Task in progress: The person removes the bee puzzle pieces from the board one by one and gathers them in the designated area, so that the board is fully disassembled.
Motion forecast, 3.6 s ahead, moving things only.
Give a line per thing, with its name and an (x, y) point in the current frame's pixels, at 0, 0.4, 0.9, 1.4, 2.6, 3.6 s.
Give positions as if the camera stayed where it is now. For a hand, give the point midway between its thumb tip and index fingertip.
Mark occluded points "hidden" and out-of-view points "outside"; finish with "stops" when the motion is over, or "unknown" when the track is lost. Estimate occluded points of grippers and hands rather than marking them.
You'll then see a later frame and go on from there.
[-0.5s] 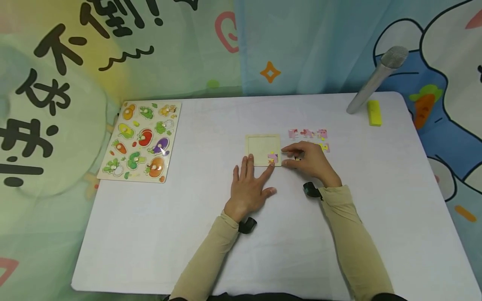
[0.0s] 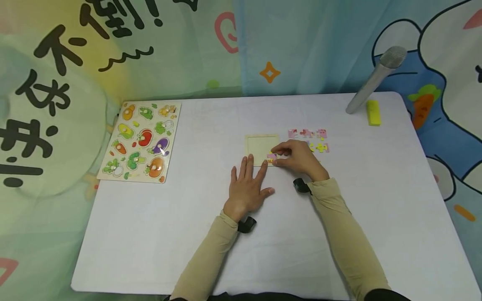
pink bee puzzle corner piece: (272, 158) (271, 158) (270, 158) (282, 155) (325, 162) (325, 162)
right hand: (278, 157) (277, 157) (277, 156) (288, 154) (330, 161) (331, 160)

